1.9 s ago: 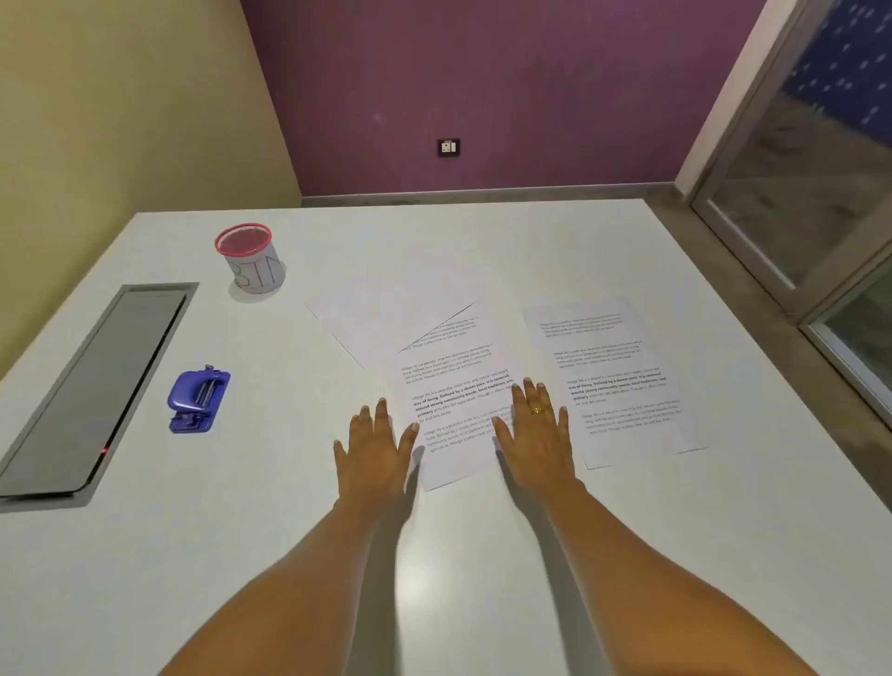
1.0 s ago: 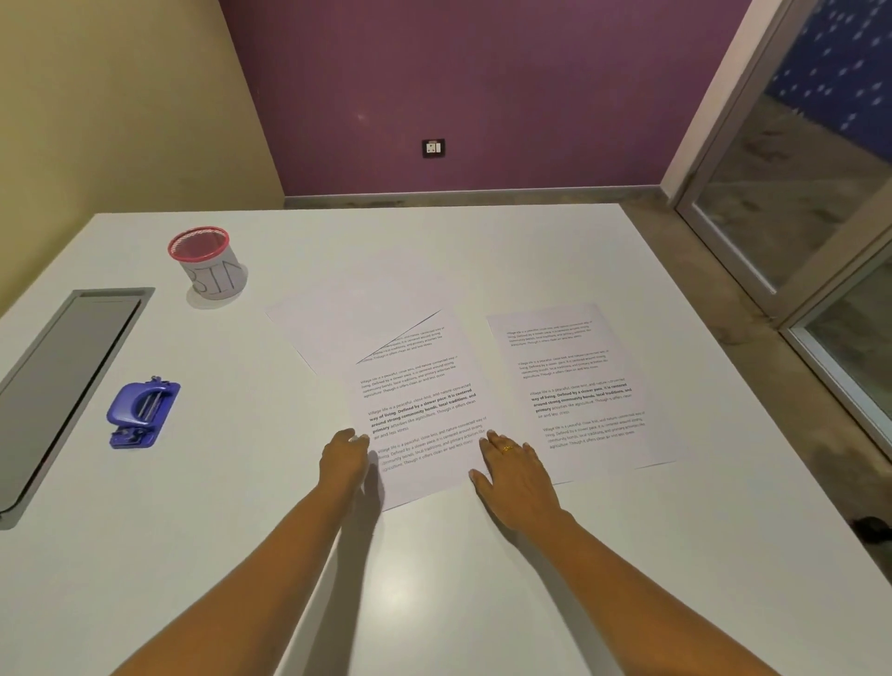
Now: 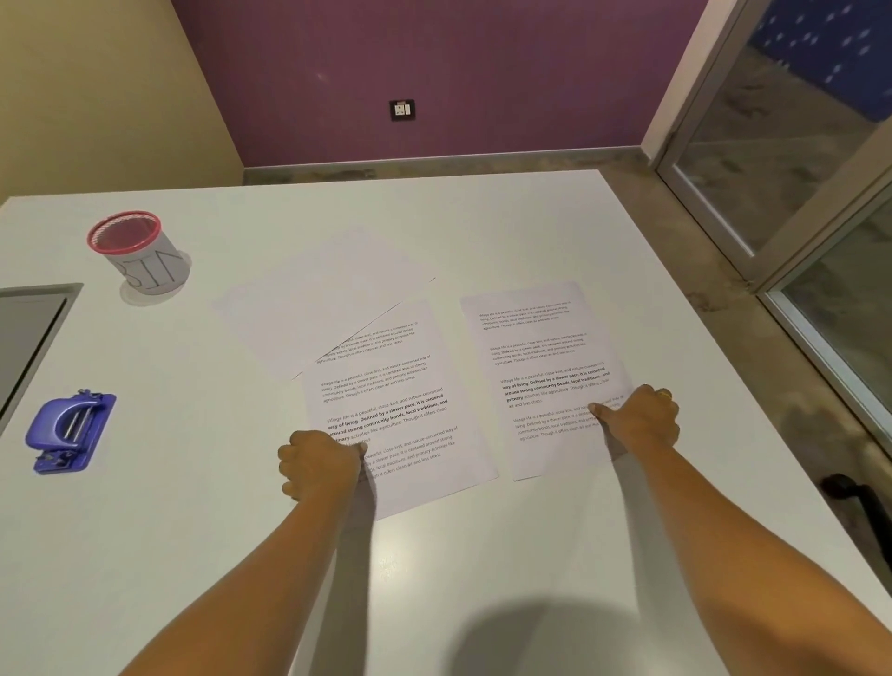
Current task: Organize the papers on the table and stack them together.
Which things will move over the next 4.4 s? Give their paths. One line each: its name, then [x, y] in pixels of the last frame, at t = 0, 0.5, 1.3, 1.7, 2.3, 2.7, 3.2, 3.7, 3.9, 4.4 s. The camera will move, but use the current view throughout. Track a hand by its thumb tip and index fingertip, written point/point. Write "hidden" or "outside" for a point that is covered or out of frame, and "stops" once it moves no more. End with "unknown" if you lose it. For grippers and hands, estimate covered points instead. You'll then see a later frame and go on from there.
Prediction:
printed white paper sheet: [393, 406] [399, 414] [423, 438] [406, 464] hidden hidden hidden hidden hidden hidden
printed white paper sheet: [549, 375] [547, 379] [583, 351] [518, 372] [412, 462] [409, 428] [451, 411] [480, 383] [480, 381] [468, 376]
left hand: [365, 445]/[305, 450] [365, 459]/[346, 455] [367, 491]/[371, 458] [353, 476]/[374, 456] [353, 493]/[353, 458] [371, 416]/[385, 376] [354, 424]/[363, 392] [329, 387]/[328, 379] [326, 375]/[318, 369] [303, 366]/[301, 348]
right hand: [589, 407]/[636, 405] [592, 413]/[619, 408] [641, 398]/[663, 376] [581, 430]/[595, 400] [478, 496]/[486, 465] [486, 461]/[476, 483] [514, 434]/[515, 412] [535, 409]/[540, 392] [531, 405]/[537, 391] [518, 397]/[522, 387]

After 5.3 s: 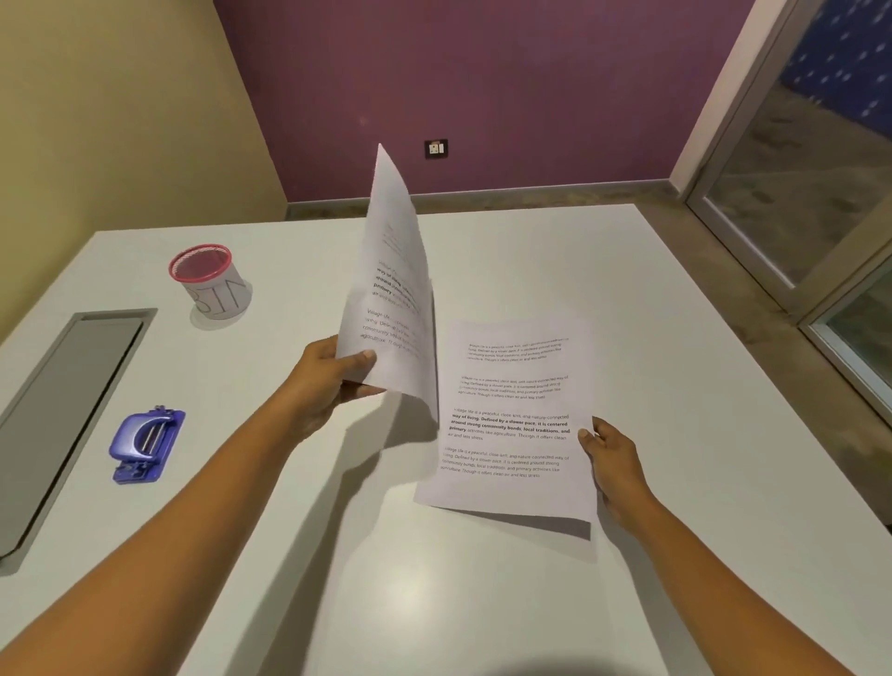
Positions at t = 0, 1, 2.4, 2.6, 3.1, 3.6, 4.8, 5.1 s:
printed white paper sheet: [511, 411] [474, 499] [458, 487] [440, 453] hidden hidden hidden hidden
printed white paper sheet: [393, 295] [427, 408] [406, 329] [427, 289] [440, 360] stops
left hand: [376, 352]/[385, 342] [362, 446]/[370, 456] [363, 368]/[369, 351] [363, 346]/[370, 326] [383, 367]/[384, 347] [388, 374]/[387, 352] [380, 361]/[376, 343] [381, 362]/[376, 348]
right hand: [581, 432]/[568, 418] [538, 443]/[520, 432] [498, 410]/[495, 384] [494, 359]/[498, 341] [490, 363]/[496, 346] [487, 369]/[496, 351] [484, 357]/[493, 339] [488, 358]/[495, 345]

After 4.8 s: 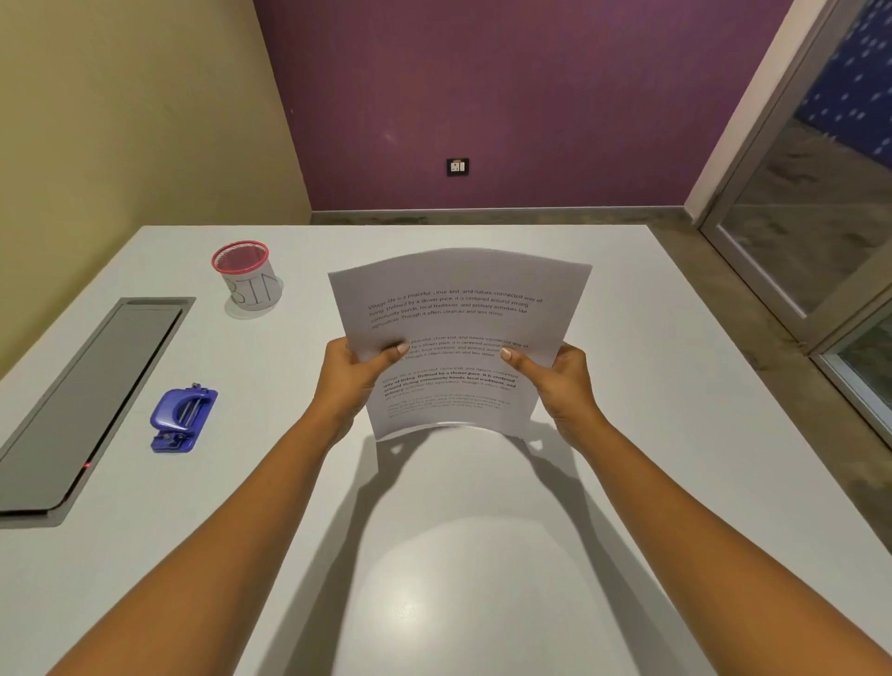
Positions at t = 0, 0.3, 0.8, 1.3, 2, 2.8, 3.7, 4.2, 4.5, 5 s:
printed white paper sheet: [454, 348] [455, 353] [433, 333] [409, 299] [435, 346] [443, 360] [454, 364] [442, 373] [439, 359] [468, 326]
left hand: [406, 347]/[404, 330] [407, 348]/[404, 334] [383, 330]/[381, 318] [355, 330]/[352, 314] [341, 378]/[338, 352] [351, 380]/[348, 355] [361, 371]/[367, 355] [358, 362]/[372, 360] [362, 372]/[369, 357] [366, 389]/[366, 365]
right hand: [500, 349]/[510, 332] [504, 350]/[511, 338] [511, 381]/[516, 365] [513, 389]/[514, 376] [539, 368]/[542, 354] [536, 361]/[541, 348] [541, 370]/[546, 358] [556, 387]/[576, 397] [495, 399]/[488, 406] [519, 358]/[520, 339]

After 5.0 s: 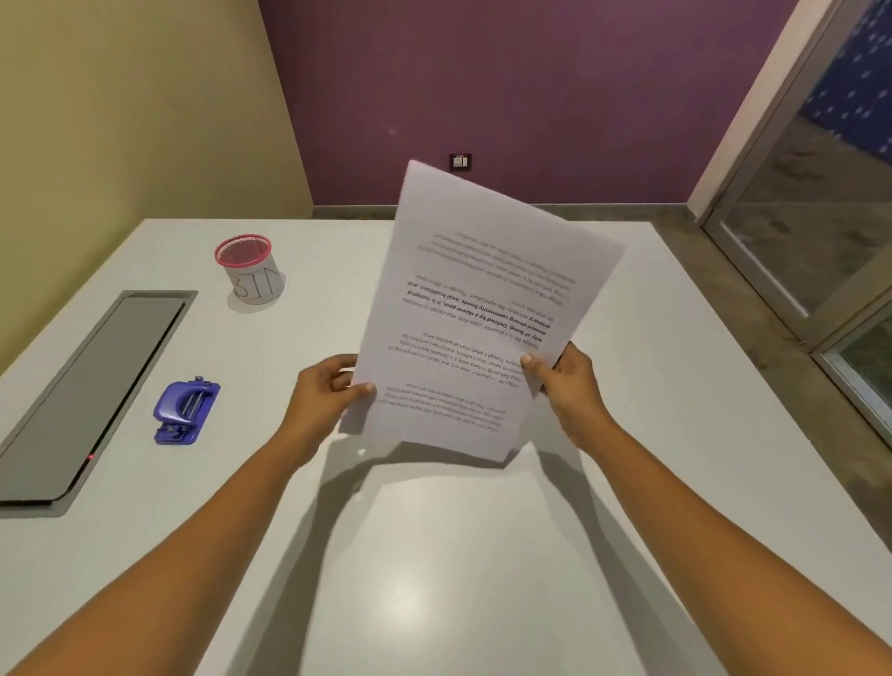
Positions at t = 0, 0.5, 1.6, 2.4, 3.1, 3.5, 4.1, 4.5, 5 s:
printed white paper sheet: [471, 321] [452, 349] [464, 351] [425, 313] [432, 364] [434, 372] [428, 372] [402, 377] [379, 391]
left hand: [370, 383]/[369, 360] [376, 364]/[380, 341] [388, 352]/[399, 339] [360, 357]/[358, 348] [341, 382]/[343, 362] [347, 391]/[347, 371] [344, 383]/[350, 372] [344, 404]/[340, 395] [321, 421]/[322, 417]
right hand: [522, 354]/[523, 334] [509, 360]/[511, 339] [517, 364]/[526, 346] [516, 389]/[522, 389] [539, 366]/[536, 347] [541, 375]/[541, 355] [548, 397]/[550, 387] [476, 442]/[479, 464] [440, 429]/[454, 410]

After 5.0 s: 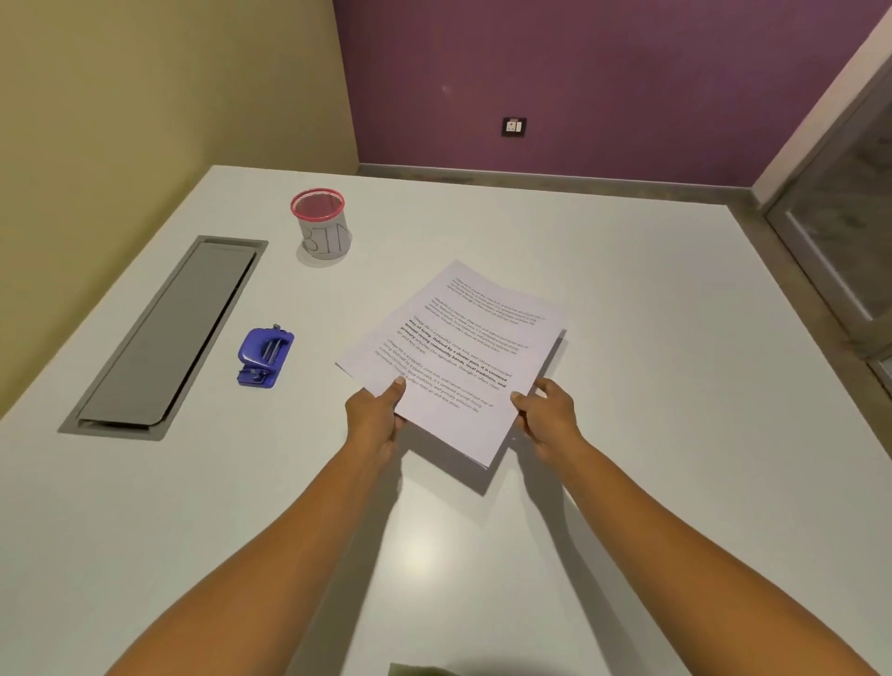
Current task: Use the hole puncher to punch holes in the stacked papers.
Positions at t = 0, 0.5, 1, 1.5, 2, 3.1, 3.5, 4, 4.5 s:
printed white paper sheet: [457, 355] [446, 360] [438, 357] [439, 346] [471, 348] [492, 356] [488, 358] [480, 361] [478, 362]
blue hole puncher: [265, 355] [265, 355] [263, 355] [263, 355] [346, 348] [397, 355] [405, 358] [407, 358] [412, 351]
left hand: [402, 379]/[401, 375] [263, 350]/[266, 343] [257, 338]/[248, 349] [267, 338]/[252, 346] [330, 335]/[329, 345] [384, 341]/[385, 349] [392, 345]/[392, 353] [396, 343]/[393, 352] [401, 337]/[400, 345]
right hand: [515, 399]/[526, 381] [501, 393]/[511, 374] [495, 389]/[499, 369] [498, 377]/[505, 355] [537, 378]/[539, 358] [566, 373]/[559, 350] [559, 378]/[553, 357] [546, 382]/[542, 365] [543, 387]/[538, 372]

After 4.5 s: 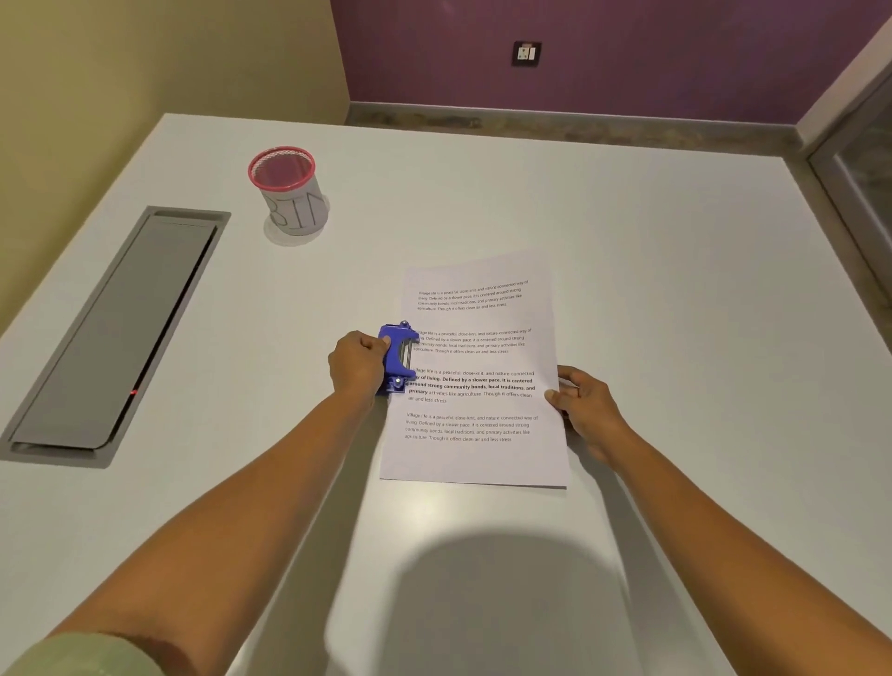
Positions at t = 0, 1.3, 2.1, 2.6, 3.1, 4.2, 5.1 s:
left hand: [382, 338]/[379, 350] [376, 327]/[382, 342] [379, 293]/[369, 300] [396, 296]/[382, 295] [391, 303]/[380, 301] [376, 314]/[366, 292] [380, 310]/[370, 293]
right hand: [550, 398]/[545, 376] [559, 389]/[557, 380] [567, 375]/[556, 375] [523, 344]/[519, 332] [466, 350]/[489, 317] [476, 353]/[492, 327] [477, 353]/[493, 329]

